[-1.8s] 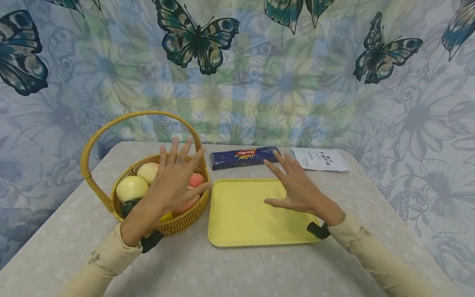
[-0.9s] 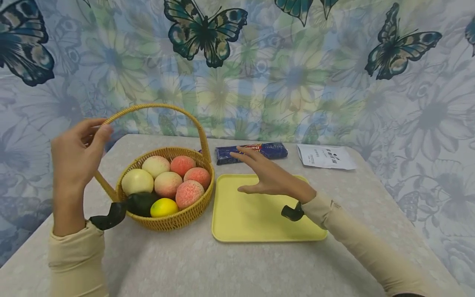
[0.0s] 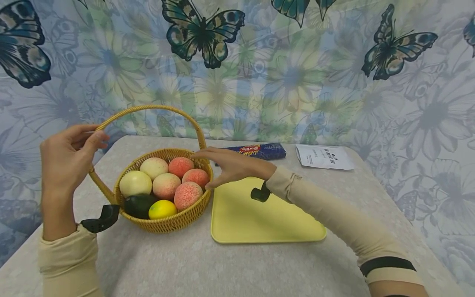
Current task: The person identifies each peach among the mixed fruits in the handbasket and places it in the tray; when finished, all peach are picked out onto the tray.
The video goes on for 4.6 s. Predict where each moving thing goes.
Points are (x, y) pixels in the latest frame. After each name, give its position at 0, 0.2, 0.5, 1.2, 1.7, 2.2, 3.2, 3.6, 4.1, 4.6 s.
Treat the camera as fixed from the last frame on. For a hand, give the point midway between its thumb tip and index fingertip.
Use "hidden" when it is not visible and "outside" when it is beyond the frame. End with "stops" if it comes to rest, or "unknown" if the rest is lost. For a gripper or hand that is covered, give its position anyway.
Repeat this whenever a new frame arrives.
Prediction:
speckled pink peach: (188, 196) (188, 196) (188, 196) (188, 196) (186, 197) (186, 195) (191, 179) (200, 175) (211, 177) (223, 178)
right hand: (192, 171) (187, 173) (180, 177) (176, 192) (176, 194) (177, 193) (184, 171) (193, 169) (204, 172) (214, 172)

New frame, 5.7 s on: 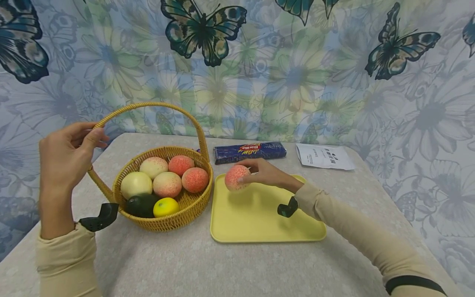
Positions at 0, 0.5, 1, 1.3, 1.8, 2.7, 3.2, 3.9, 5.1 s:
right hand: (230, 173) (230, 174) (226, 175) (225, 177) (226, 176) (226, 175) (220, 166) (194, 169) (181, 176)

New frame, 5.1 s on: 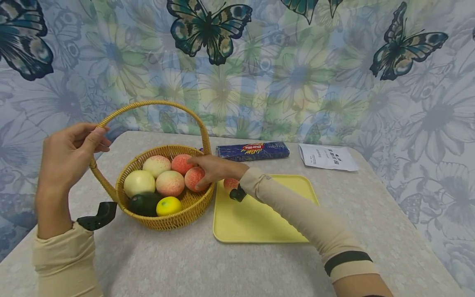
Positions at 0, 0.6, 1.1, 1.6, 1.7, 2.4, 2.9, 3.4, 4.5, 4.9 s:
red peach: (197, 179) (196, 179) (196, 180) (196, 179) (196, 179) (198, 171) (203, 168) (216, 167) (244, 169) (254, 170)
right hand: (185, 175) (187, 177) (188, 176) (188, 176) (187, 175) (189, 167) (194, 164) (206, 162) (235, 164) (245, 165)

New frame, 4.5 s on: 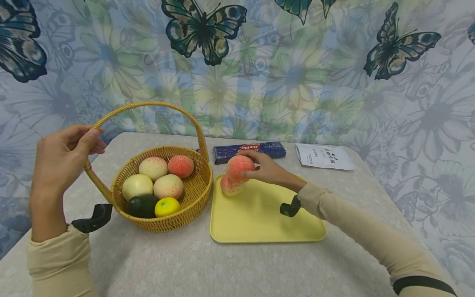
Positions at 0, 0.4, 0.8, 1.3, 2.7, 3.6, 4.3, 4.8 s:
red peach: (240, 168) (250, 170) (257, 168) (264, 174) (263, 180) (258, 178) stops
right hand: (232, 164) (241, 165) (250, 165) (256, 171) (256, 177) (230, 157) (185, 158) (164, 165)

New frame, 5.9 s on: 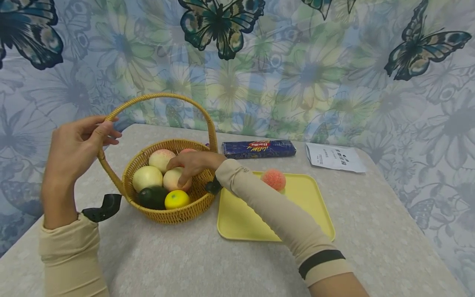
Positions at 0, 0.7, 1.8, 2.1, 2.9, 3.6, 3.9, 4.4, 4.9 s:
pink and cream peach: (177, 181) (177, 181) (183, 177) (185, 177) (190, 175) (197, 170) (199, 171) (205, 168) (216, 169)
right hand: (167, 176) (168, 179) (171, 176) (172, 175) (179, 174) (186, 170) (190, 172) (197, 167) (208, 167)

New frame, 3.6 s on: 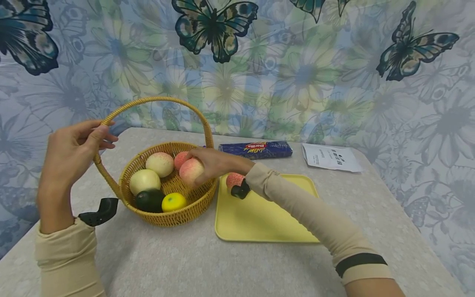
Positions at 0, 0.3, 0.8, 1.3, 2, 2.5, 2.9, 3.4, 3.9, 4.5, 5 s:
pink and cream peach: (193, 172) (195, 173) (201, 170) (212, 171) (235, 173) (246, 173) (259, 170) (272, 170) (286, 170) (296, 172) (299, 175)
right hand: (183, 172) (186, 174) (193, 169) (204, 169) (228, 170) (240, 170) (253, 167) (266, 167) (281, 166) (291, 168) (294, 172)

